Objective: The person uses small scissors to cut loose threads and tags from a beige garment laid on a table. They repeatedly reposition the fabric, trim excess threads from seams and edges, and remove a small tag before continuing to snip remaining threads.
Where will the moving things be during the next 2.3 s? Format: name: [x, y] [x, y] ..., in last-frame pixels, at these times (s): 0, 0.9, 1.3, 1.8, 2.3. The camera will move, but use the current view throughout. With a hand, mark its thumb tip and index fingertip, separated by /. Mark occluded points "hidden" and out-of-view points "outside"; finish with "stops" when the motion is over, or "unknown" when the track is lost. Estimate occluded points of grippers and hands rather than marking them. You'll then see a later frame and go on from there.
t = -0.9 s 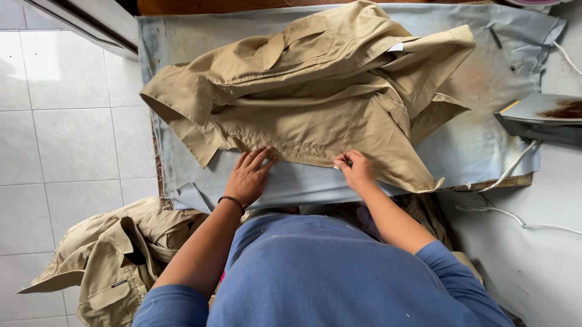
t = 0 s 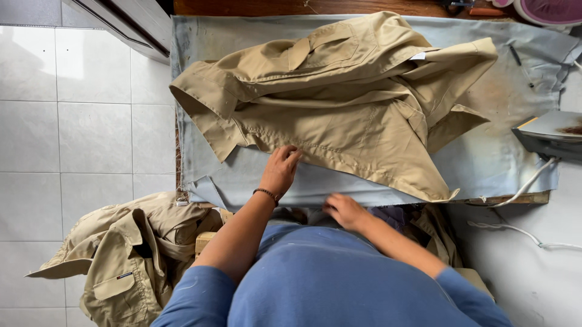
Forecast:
small black thread scissors: hidden [341, 188] [363, 163] [363, 165] [366, 170]
left hand: [296, 159]/[300, 155] [301, 145]/[296, 149] [288, 146]/[287, 147] [296, 153]/[294, 155] [297, 165]/[295, 166]
right hand: [327, 208]/[325, 204] [333, 192]/[335, 190] [350, 171]/[352, 164] [352, 172]/[354, 167] [351, 170]/[357, 165]

